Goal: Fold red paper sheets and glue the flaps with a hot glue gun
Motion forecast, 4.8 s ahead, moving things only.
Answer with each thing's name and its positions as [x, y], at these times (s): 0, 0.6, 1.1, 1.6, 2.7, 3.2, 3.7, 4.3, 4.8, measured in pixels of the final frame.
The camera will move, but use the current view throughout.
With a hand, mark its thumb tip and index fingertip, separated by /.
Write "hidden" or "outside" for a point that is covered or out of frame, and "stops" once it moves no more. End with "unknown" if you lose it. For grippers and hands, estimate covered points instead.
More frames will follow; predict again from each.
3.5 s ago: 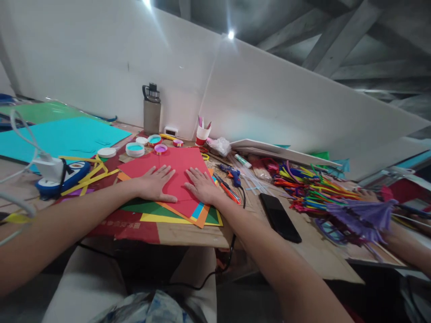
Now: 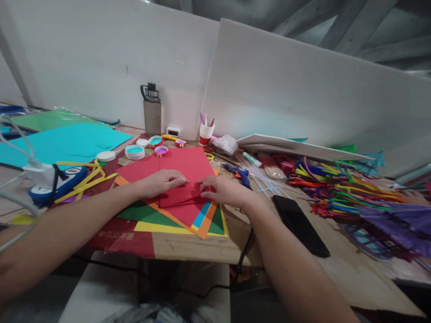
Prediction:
folded red paper: [187, 186] [190, 184] [193, 184] [195, 182] [190, 185] [191, 184] stops
blue hot glue gun: [240, 174] [240, 174] [240, 174] [240, 174] [240, 174] [240, 174] [243, 170] [242, 169] [246, 151]
left hand: [186, 180]/[188, 185] [176, 192]/[179, 188] [179, 175]/[176, 170] unknown
right hand: [202, 194]/[198, 193] [206, 179]/[204, 180] [213, 174]/[212, 173] [217, 171]/[217, 170] [193, 206]/[188, 198] [196, 192]/[194, 193] [241, 171]/[241, 174] [243, 175]/[243, 175] [240, 167]/[244, 160]

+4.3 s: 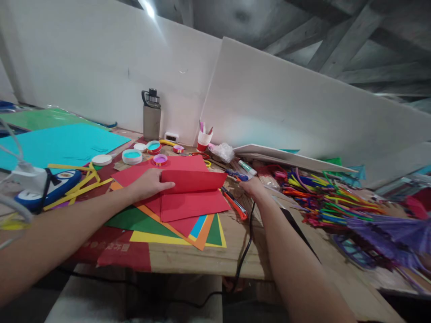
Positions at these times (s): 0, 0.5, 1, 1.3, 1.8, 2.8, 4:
folded red paper: [193, 191] [192, 191] [184, 194] [182, 195] [188, 193] stops
blue hot glue gun: [240, 178] [245, 162] [208, 186] [204, 188] [214, 185] [231, 184] [224, 185]
left hand: [176, 184]/[167, 185] [174, 180]/[168, 181] [173, 179]/[170, 177] [173, 179]/[168, 182] [173, 180]/[167, 179] [174, 180]/[167, 180] [174, 181]/[165, 182]
right hand: [240, 184]/[241, 183] [239, 177]/[243, 170] [213, 197]/[208, 184] [208, 199]/[205, 185] [219, 195]/[215, 186] [236, 193]/[235, 187] [228, 196]/[226, 191]

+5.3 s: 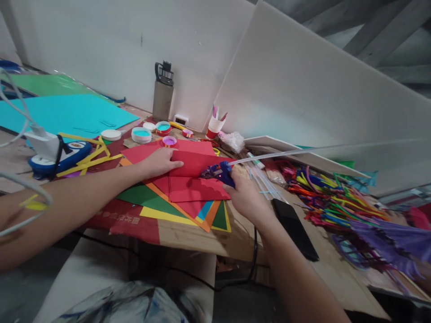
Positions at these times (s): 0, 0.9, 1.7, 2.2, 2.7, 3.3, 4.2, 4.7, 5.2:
folded red paper: [193, 177] [188, 183] [193, 179] [193, 183] [192, 186] [193, 185] [193, 168] [197, 175] [199, 177]
blue hot glue gun: [220, 172] [198, 171] [216, 176] [200, 176] [195, 173] [197, 172] [202, 177] [207, 186] [231, 181]
right hand: [224, 184]/[222, 179] [204, 185]/[202, 175] [221, 190]/[219, 180] [203, 186]/[202, 184] [198, 183]/[198, 184] [201, 183]/[201, 182] [205, 188]/[204, 185] [209, 197]/[207, 195] [232, 191]/[229, 187]

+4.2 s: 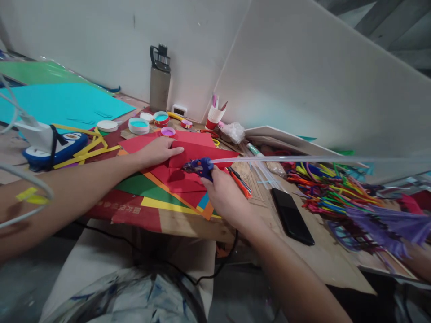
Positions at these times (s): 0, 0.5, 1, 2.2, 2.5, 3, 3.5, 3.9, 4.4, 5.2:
folded red paper: [192, 159] [196, 166] [198, 168] [199, 167] [199, 168] [199, 167] [199, 167] [199, 168] [200, 167] [196, 168]
blue hot glue gun: [201, 167] [205, 176] [230, 171] [247, 173] [244, 168] [243, 167] [246, 169] [246, 168] [248, 171] [222, 167]
right hand: [203, 178]/[203, 176] [208, 187]/[206, 185] [230, 180]/[228, 177] [248, 179]/[247, 177] [245, 175]/[245, 172] [243, 174]/[244, 170] [247, 176]/[248, 175] [247, 175]/[247, 175] [251, 179]/[250, 183] [226, 177]/[224, 177]

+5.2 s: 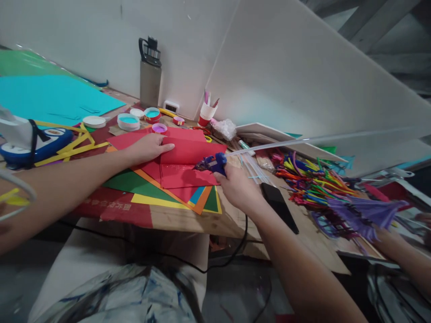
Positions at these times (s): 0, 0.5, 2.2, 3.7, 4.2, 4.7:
blue hot glue gun: [213, 163] [211, 164] [232, 163] [246, 153] [241, 156] [237, 159]
left hand: [175, 146]/[162, 151] [174, 146]/[162, 151] [174, 146]/[160, 151] [176, 164]/[167, 166] [185, 152]/[183, 161] [188, 179]/[185, 154]
right hand: [217, 172]/[215, 173] [213, 173]/[212, 175] [232, 168]/[233, 172] [244, 153]/[241, 159] [225, 148]/[224, 146] [187, 163]/[193, 152]

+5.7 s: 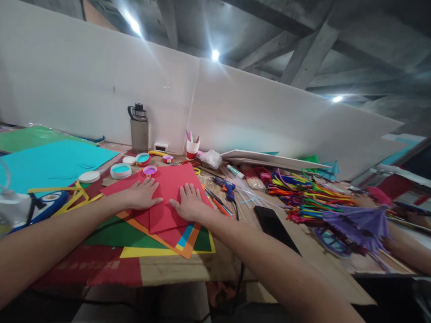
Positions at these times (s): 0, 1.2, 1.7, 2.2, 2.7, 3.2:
folded red paper: [171, 205] [171, 205] [171, 205] [171, 205] [170, 212] [173, 214]
left hand: [163, 198]/[158, 183] [167, 206]/[173, 187] [165, 210]/[170, 193] [165, 205]/[173, 194] [167, 208]/[174, 204] [167, 216]/[175, 207]
right hand: [168, 198]/[181, 187] [169, 201]/[177, 186] [172, 210]/[179, 192] [174, 232]/[172, 202] [178, 227]/[172, 205] [182, 216]/[176, 214]

